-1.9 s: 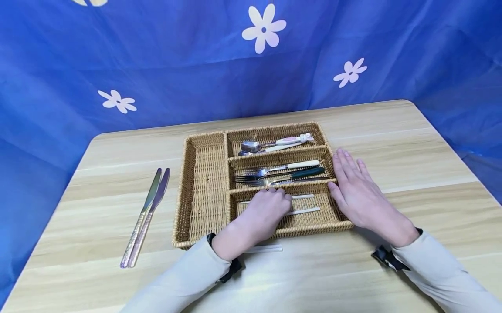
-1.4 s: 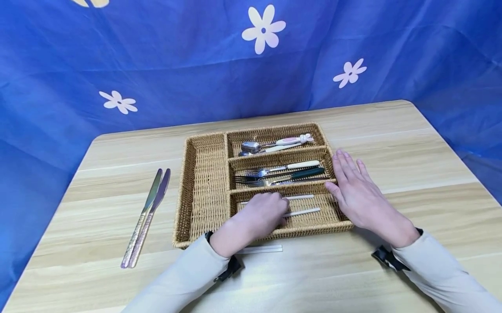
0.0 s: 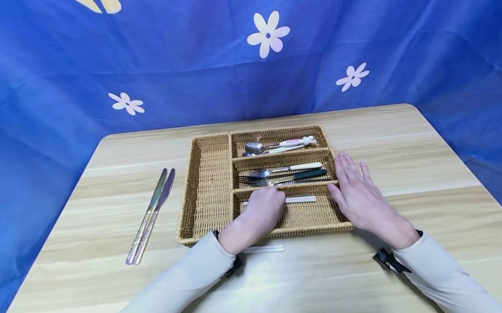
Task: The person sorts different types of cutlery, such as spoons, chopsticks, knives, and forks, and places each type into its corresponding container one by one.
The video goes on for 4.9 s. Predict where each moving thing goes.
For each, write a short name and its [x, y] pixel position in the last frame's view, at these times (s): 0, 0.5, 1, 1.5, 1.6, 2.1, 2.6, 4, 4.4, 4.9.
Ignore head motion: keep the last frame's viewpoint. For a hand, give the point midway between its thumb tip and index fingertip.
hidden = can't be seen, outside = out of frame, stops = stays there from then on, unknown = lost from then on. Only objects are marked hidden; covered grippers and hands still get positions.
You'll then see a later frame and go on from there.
white chopstick: [245, 251] [245, 251] [245, 251] [244, 253] [244, 253] [248, 261] [249, 263] [254, 228] [272, 211] [279, 203]
left hand: [263, 208] [267, 241] [222, 261] [225, 261] [225, 260] [230, 265] [236, 263] [233, 235] [251, 217] [265, 205]

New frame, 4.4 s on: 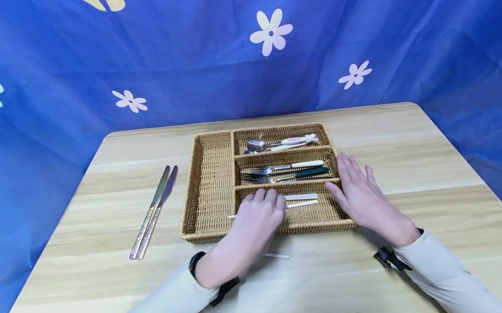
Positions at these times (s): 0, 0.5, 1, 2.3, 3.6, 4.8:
white chopstick: [274, 209] [281, 200] [283, 208] [284, 200] stops
white chopstick: [249, 252] [249, 252] [249, 252] [249, 252] [246, 259] [284, 205]
left hand: [253, 214] [266, 203] [270, 204] [273, 207] [234, 265] [267, 206]

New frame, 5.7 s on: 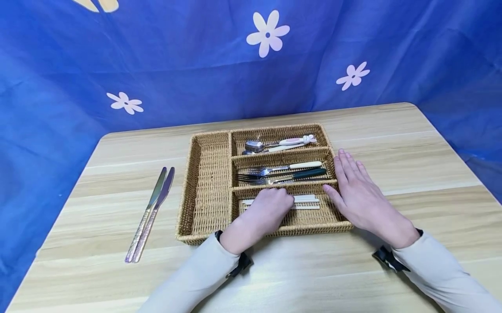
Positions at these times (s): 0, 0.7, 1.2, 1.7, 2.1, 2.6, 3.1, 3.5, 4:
greenish iridescent table knife: [147, 211] [147, 211] [147, 211] [147, 211] [147, 212] [145, 212] [136, 212] [130, 219] hidden
left hand: [266, 209] [261, 209] [174, 202] [127, 228] [122, 239] [117, 243] [117, 243] [116, 248] unknown

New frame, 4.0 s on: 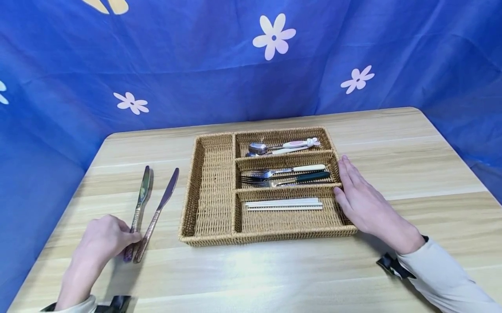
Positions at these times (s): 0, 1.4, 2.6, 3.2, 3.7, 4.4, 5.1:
greenish iridescent table knife: hidden [219, 191] [230, 190] stops
purple iridescent table knife: [157, 213] [157, 213] [157, 213] [158, 213] [156, 212] [160, 208] [196, 187]

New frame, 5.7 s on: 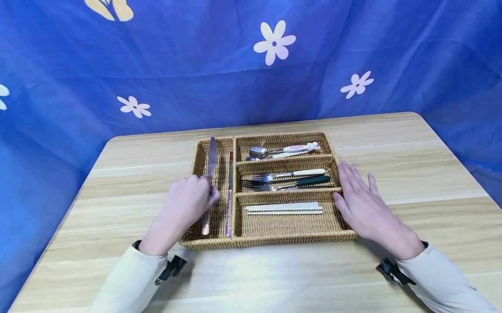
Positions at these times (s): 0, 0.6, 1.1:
purple iridescent table knife: [209, 185] [221, 189] hidden
left hand: [197, 196] [207, 199] unknown

